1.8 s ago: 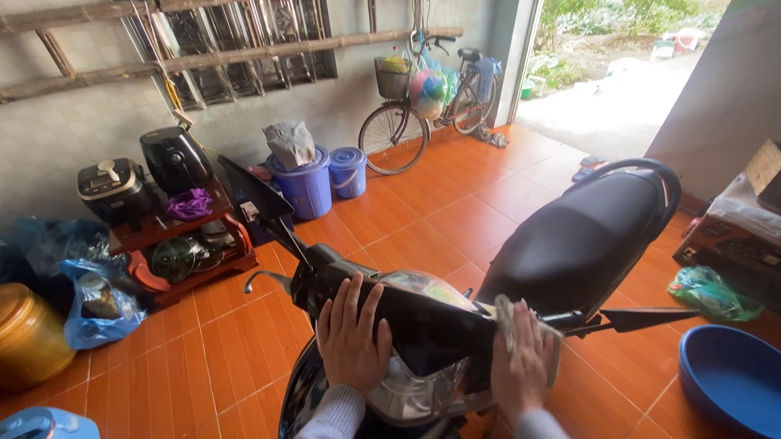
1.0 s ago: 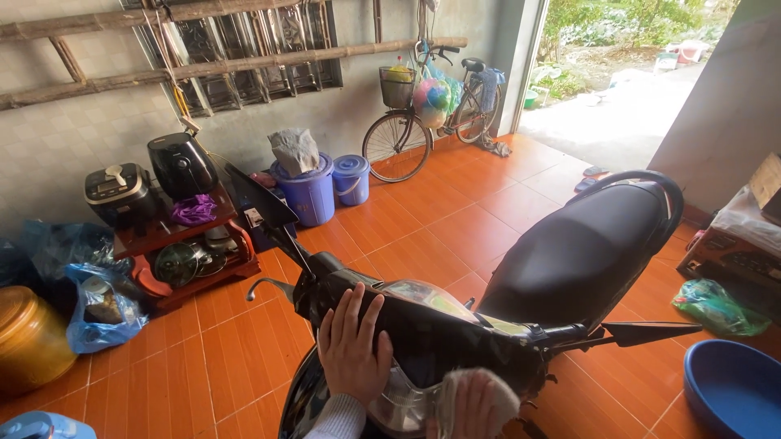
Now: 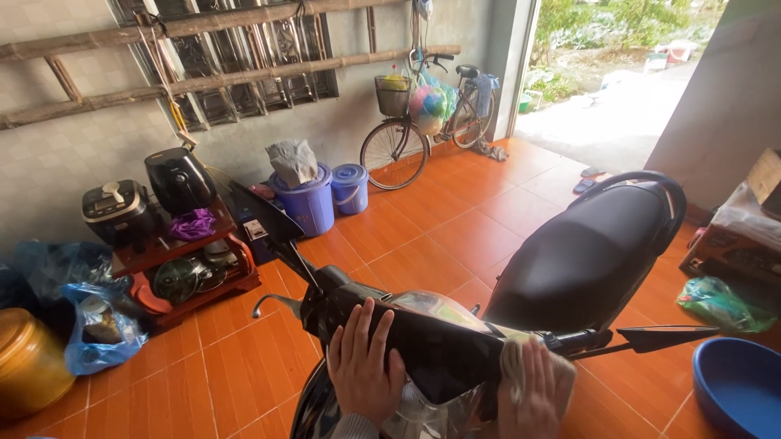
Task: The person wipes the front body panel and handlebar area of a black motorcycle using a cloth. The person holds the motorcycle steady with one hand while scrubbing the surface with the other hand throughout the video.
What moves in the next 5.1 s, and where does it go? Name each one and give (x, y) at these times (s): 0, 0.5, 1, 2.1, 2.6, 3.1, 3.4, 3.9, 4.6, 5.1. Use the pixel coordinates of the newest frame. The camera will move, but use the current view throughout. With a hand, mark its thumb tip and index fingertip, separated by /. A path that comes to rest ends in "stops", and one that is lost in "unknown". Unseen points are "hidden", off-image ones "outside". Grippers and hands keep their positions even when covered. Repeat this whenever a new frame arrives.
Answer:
grey cleaning cloth: (537, 368) (524, 404) hidden (537, 379) (541, 363) (545, 349) (521, 408) (529, 399) (434, 402) (446, 383)
left hand: (396, 347)/(391, 310) (396, 349)/(392, 312) (396, 348)/(392, 310) (394, 351)/(392, 312) (393, 354)/(391, 314) (395, 357)/(393, 316) (395, 356)/(394, 315) (396, 358)/(393, 316) (430, 386)/(430, 370) (492, 421)/(498, 374)
right hand: (505, 379)/(525, 344) (491, 411)/(522, 382) unknown

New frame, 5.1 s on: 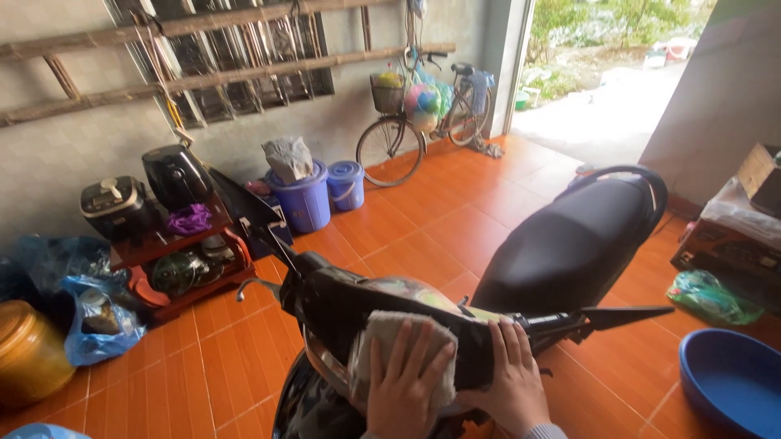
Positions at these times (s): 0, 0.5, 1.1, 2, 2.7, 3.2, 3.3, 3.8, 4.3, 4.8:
grey cleaning cloth: (405, 356) (421, 371) (464, 340) (412, 326) (416, 374) (412, 375) (419, 375) (442, 368) (436, 361) (399, 352)
left hand: (446, 389)/(453, 347) (457, 393)/(472, 358) (488, 373)/(502, 337) (449, 324)/(441, 288) (450, 393)/(452, 349) (471, 401)/(449, 346) (455, 387)/(453, 349) (479, 395)/(480, 350) (460, 382)/(469, 339) (425, 364)/(414, 322)
right hand: (459, 405)/(497, 329) (460, 403)/(500, 330) (468, 403)/(500, 330) (444, 406)/(465, 309) (449, 397)/(460, 320) (456, 399)/(462, 321) (456, 394)/(462, 319) (463, 381)/(474, 313) (457, 402)/(472, 317) (443, 406)/(468, 313)

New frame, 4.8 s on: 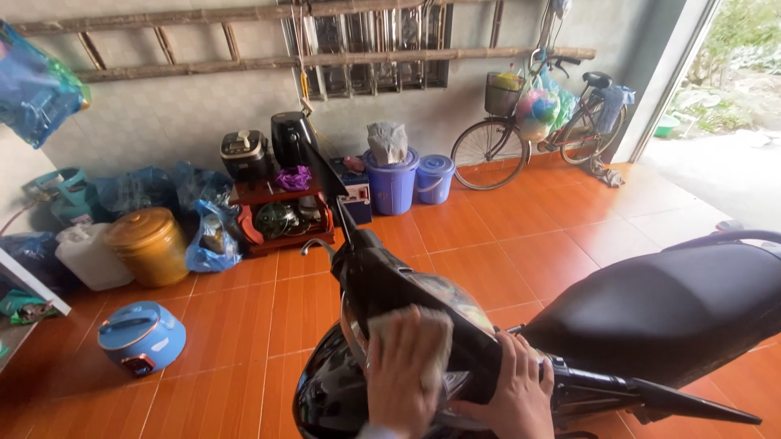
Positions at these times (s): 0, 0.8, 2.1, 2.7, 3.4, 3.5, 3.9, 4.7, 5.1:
grey cleaning cloth: (411, 344) (361, 281) (422, 302) (412, 298) (403, 284) (400, 291) (414, 309) (374, 254) (392, 251)
left hand: (433, 364)/(433, 322) (387, 290)/(380, 258) (449, 312)/(442, 310) (449, 300)/(441, 295) (432, 292)/(411, 289) (440, 289)/(421, 286) (432, 323)/(443, 296) (413, 257)/(393, 258) (433, 262)/(415, 267)
right hand: (447, 412)/(500, 335) (449, 414)/(502, 336) (467, 414)/(509, 334) (472, 416)/(517, 345) stops

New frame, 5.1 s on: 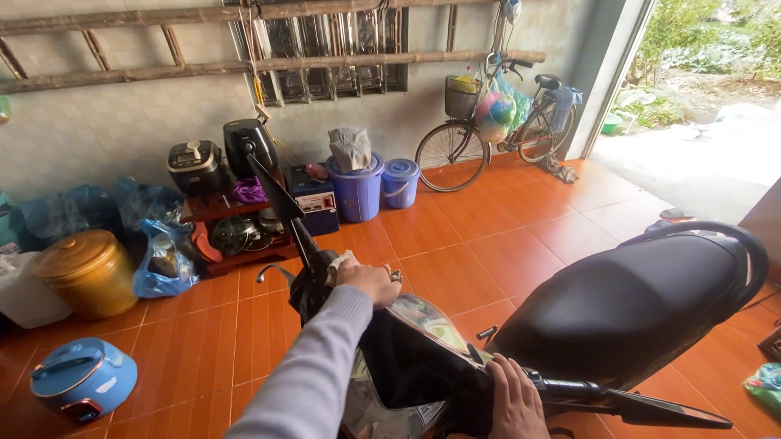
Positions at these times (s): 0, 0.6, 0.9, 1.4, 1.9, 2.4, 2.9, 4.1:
grey cleaning cloth: (358, 271) (393, 325) (399, 366) (428, 378) (426, 393) (397, 388) (340, 345) (341, 343)
left hand: (401, 281)/(382, 285) (429, 331)/(429, 326) (435, 384)/(434, 340) (461, 413)/(476, 369) (455, 428)/(470, 383) (427, 412)/(441, 368) (367, 352)/(356, 314) (367, 348)/(360, 311)
right hand: (449, 436)/(490, 363) outside/(492, 361) (448, 438)/(489, 361) outside/(491, 361) outside/(491, 362) outside/(488, 353) outside/(475, 351) (426, 437)/(475, 347)

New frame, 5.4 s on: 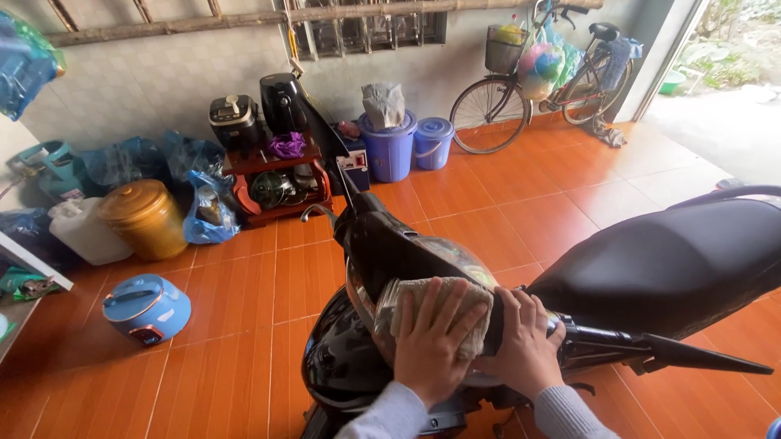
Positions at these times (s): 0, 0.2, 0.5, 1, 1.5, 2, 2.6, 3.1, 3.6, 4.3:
grey cleaning cloth: (439, 312) (415, 271) (447, 324) (442, 323) (438, 331) (394, 291) (369, 257) (361, 289) (395, 339) (439, 274)
left hand: (472, 335)/(481, 291) (443, 287)/(450, 252) (484, 352)/(491, 309) (475, 352)/(486, 309) (470, 356)/(473, 312) (411, 293)/(393, 258) (386, 262)/(362, 235) (370, 292)/(351, 272) (395, 328)/(379, 315) (469, 279)/(456, 245)

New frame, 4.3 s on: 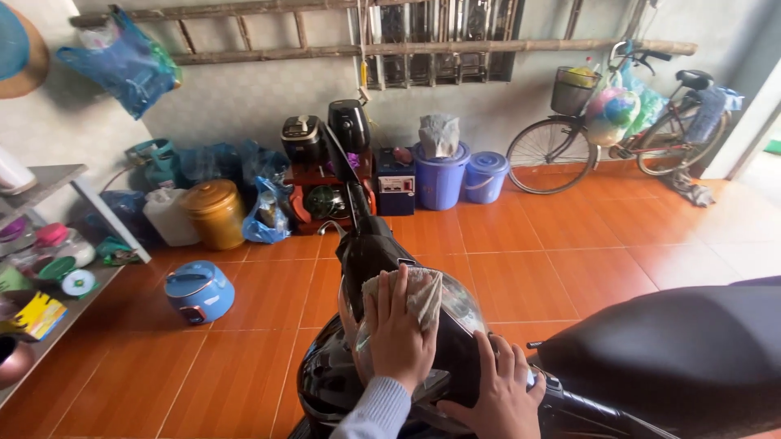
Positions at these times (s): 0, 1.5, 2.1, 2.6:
grey cleaning cloth: (405, 300) (408, 300) (452, 335) (541, 307)
left hand: (435, 311)/(426, 275) (446, 312)/(440, 277) (489, 336)/(472, 298) (556, 316)/(543, 304)
right hand: (439, 407)/(479, 332) (448, 405)/(487, 332) (494, 413)/(495, 343) (557, 342)/(543, 297)

